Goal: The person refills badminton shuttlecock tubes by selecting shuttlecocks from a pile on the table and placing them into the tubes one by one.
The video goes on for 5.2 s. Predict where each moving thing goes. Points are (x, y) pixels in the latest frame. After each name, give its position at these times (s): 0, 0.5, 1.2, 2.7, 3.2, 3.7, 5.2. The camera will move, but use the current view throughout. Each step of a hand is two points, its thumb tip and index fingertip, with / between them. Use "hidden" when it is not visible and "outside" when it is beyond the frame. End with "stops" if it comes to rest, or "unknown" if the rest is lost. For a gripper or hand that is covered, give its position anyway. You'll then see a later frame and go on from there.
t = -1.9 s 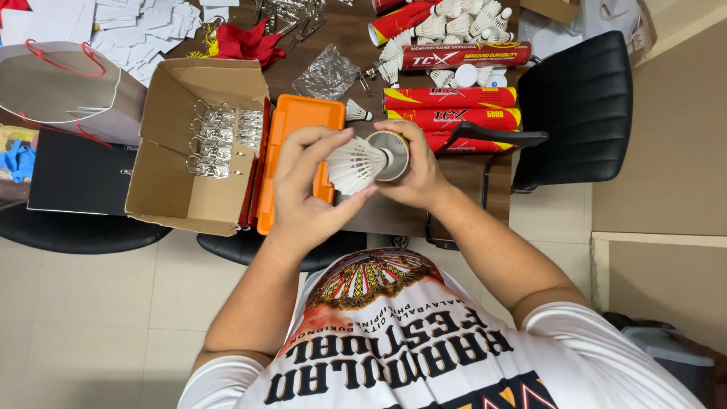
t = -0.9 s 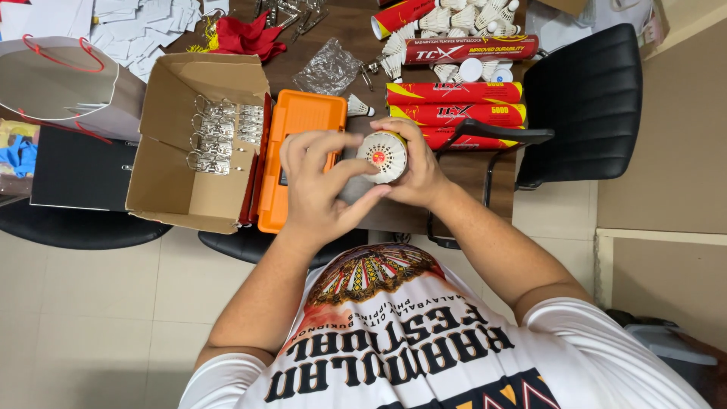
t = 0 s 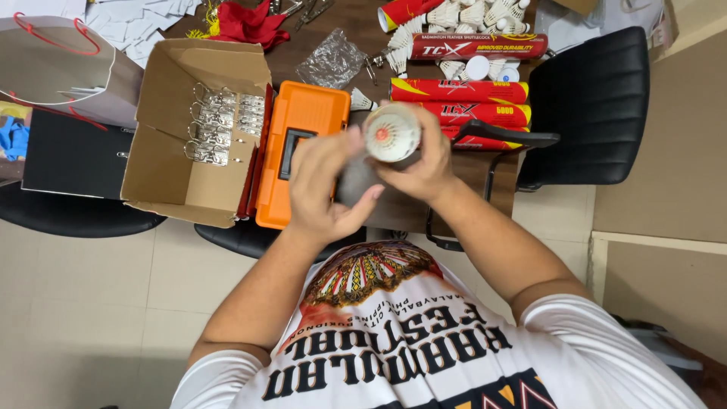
red and yellow shuttlecock tube: (393, 136) (378, 156) (367, 181) (356, 173) (351, 183) (365, 178) (370, 159)
white feather shuttlecock: (391, 133) (379, 153) (369, 180) (357, 171) (351, 180) (364, 175) hidden
white feather shuttlecock: (361, 101) (361, 101) (361, 101) (361, 101) (361, 112) (370, 117) (346, 110)
left hand: (379, 184)/(355, 140) (396, 182)/(371, 123) (393, 203)/(365, 154) (377, 194)/(352, 147) (372, 203)/(348, 154) (385, 199)/(362, 150) (387, 183)/(368, 132)
right hand: (370, 162)/(405, 105) (382, 194)/(386, 126) (411, 121)/(409, 110) (387, 152)/(380, 139) (384, 127)/(377, 117) (432, 147)/(435, 140) (410, 95)/(411, 87)

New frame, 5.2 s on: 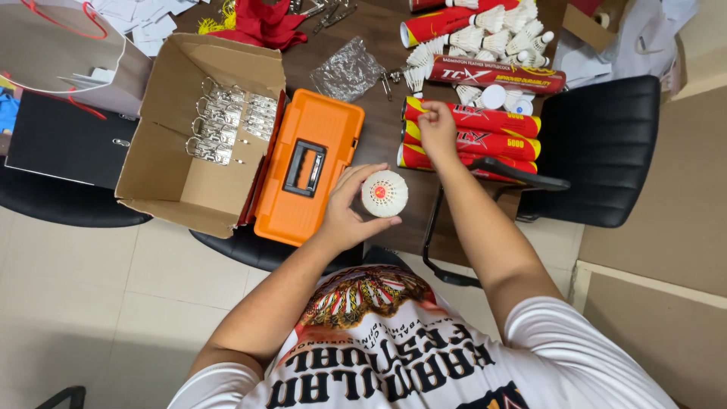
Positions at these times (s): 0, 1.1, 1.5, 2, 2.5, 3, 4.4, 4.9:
red and yellow shuttlecock tube: (383, 194) (368, 179) (366, 185) (365, 201) (370, 203) (373, 206) (381, 174) (374, 172)
white feather shuttlecock: (384, 193) (356, 161) (355, 190) hidden hidden hidden hidden hidden
white feather shuttlecock: (415, 80) (414, 87) (391, 92) (365, 215) (372, 214) (376, 216) (382, 159) (374, 166)
white feather shuttlecock: (468, 94) (468, 94) (468, 94) (468, 94) (468, 94) (468, 94) (463, 102) (429, 97)
left hand: (397, 220)/(383, 167) (384, 204)/(368, 150) (384, 209)/(367, 158) (389, 219)/(369, 170) (387, 221)/(372, 167) (393, 229)/(376, 176) (397, 200)/(383, 147) (388, 197)/(373, 145)
right hand: (422, 116)/(424, 107) (425, 87)/(423, 82) (421, 82)/(424, 85) (388, 224)/(392, 197) (377, 253)/(357, 215) (403, 212)/(400, 179) (464, 96)/(463, 98) (433, 100)/(445, 90)

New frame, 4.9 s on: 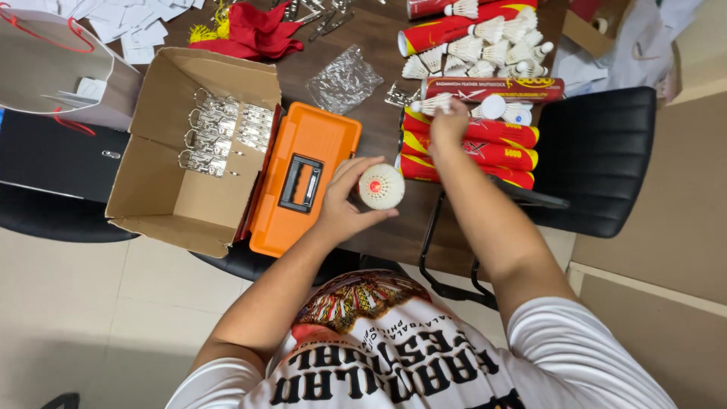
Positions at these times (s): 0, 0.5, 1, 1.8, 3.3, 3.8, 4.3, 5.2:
red and yellow shuttlecock tube: (379, 187) (363, 207) (368, 218) (372, 218) (372, 184) (378, 190) (367, 193) (354, 169)
white feather shuttlecock: (433, 106) (382, 201) (376, 218) (375, 216) (374, 182) (379, 188) (368, 187) (356, 164)
white feather shuttlecock: (413, 68) (413, 68) (413, 68) (413, 68) (413, 68) (413, 68) (372, 28) (377, 101)
left hand: (394, 213)/(379, 161) (388, 228)/(367, 178) (390, 238)/(371, 191) (389, 241)/(374, 191) (387, 211)/(375, 156) (391, 216)/(379, 163) (381, 220)/(372, 169) (375, 188)/(352, 140)
right hand: (437, 108)/(449, 99) (396, 228)/(391, 221) (375, 265)/(361, 215) (426, 180)/(430, 166) (424, 92)/(417, 87) (393, 81)/(392, 62) (380, 65)/(372, 35) (418, 129)/(420, 122)

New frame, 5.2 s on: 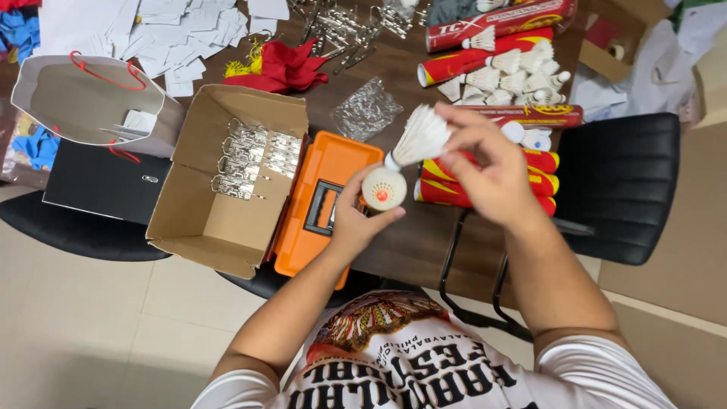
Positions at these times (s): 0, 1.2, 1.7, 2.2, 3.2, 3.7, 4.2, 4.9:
red and yellow shuttlecock tube: (382, 193) (397, 234) (441, 231) (475, 213) (462, 220) (430, 245) (410, 251) (413, 247)
white feather shuttlecock: (418, 137) (407, 298) (489, 274) (562, 217) (544, 238) (477, 315) hidden hidden
white feather shuttlecock: (530, 137) (530, 137) (530, 137) (530, 137) (539, 123) (473, 217) (421, 264) (418, 252)
left hand: (402, 212)/(381, 166) (415, 254)/(396, 205) (456, 253)/(446, 204) (488, 236)/(476, 186) (479, 242)/(465, 193) (449, 266)/(429, 218) (433, 271)/(410, 222) (433, 266)/(412, 222)
right hand: (447, 158)/(449, 151) (405, 272)/(399, 210) (461, 225)/(451, 216) (549, 138)/(545, 136) (553, 127)/(556, 121) (511, 235)/(551, 217) (445, 287)/(443, 281) (419, 298)/(404, 239)

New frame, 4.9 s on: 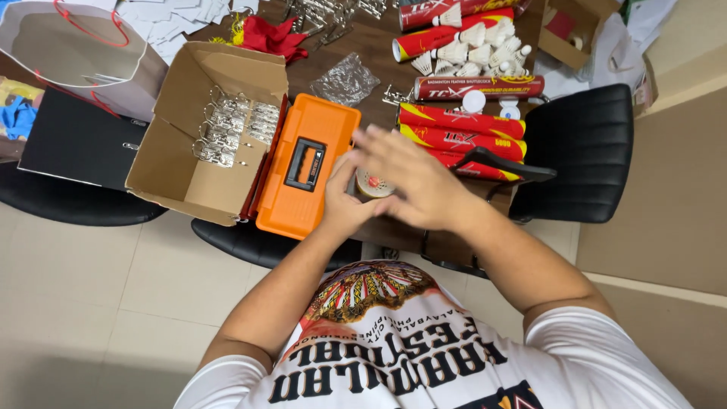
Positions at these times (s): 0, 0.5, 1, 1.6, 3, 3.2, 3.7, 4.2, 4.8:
red and yellow shuttlecock tube: (373, 182) (385, 168) (404, 119) (397, 92) (391, 140) (392, 143) (395, 138) (398, 133) (412, 105)
white feather shuttlecock: (376, 180) (391, 161) (411, 107) (400, 80) hidden hidden hidden hidden hidden
white feather shuttlecock: (424, 62) (424, 62) (424, 62) (421, 63) (407, 120) (398, 138) (400, 132) (403, 127) (416, 94)
left hand: (393, 200)/(371, 157) (404, 190)/(388, 140) (422, 139)/(406, 93) (412, 112)/(395, 71) (415, 159)/(397, 109) (411, 165)/(395, 115) (399, 164)/(390, 122) (418, 153)/(399, 106) (426, 127)/(410, 78)
right hand: (373, 210)/(356, 151) (427, 167)/(413, 166) (418, 132)/(413, 129) (418, 75)/(422, 56) (425, 146)/(428, 128) (414, 161)/(409, 113) (376, 189)/(365, 125) (452, 124)/(446, 119) (428, 75)/(433, 69)

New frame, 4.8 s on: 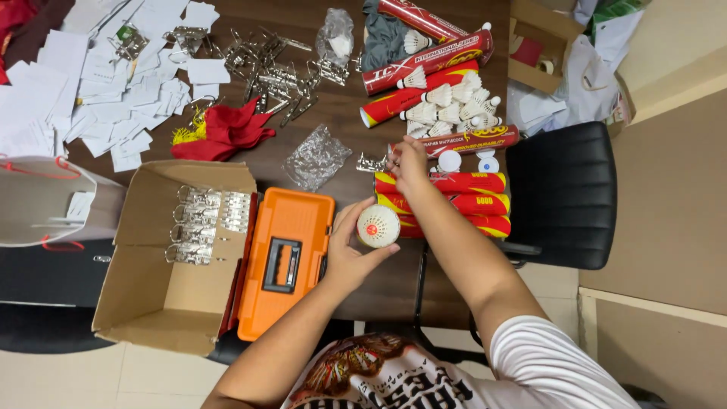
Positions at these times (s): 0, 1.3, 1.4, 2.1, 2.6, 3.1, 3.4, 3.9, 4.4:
red and yellow shuttlecock tube: (377, 227) (367, 232) (368, 242) (349, 294) (347, 294) (356, 291) (370, 270) (393, 202) (402, 171)
white feather shuttlecock: (378, 226) (366, 240) (365, 267) hidden hidden hidden hidden hidden hidden
white feather shuttlecock: (417, 130) (432, 116) (427, 144) (355, 324) (357, 315) (359, 307) (375, 280) (403, 196) (412, 156)
left hand: (396, 248)/(372, 200) (388, 252)/(363, 207) (389, 262)/(362, 216) (381, 304)/(348, 263) (376, 304)/(346, 265) (383, 304)/(352, 264) (398, 284)/(369, 240) (415, 213)/(389, 174) (422, 182)/(398, 145)
right hand: (397, 145)/(402, 135) (446, 123)/(455, 114) (449, 147)/(459, 133) (389, 314)/(385, 315) (337, 364)/(317, 324) (419, 270)/(421, 228) (415, 272)/(416, 247) (433, 181)/(438, 161) (434, 129)/(441, 115)

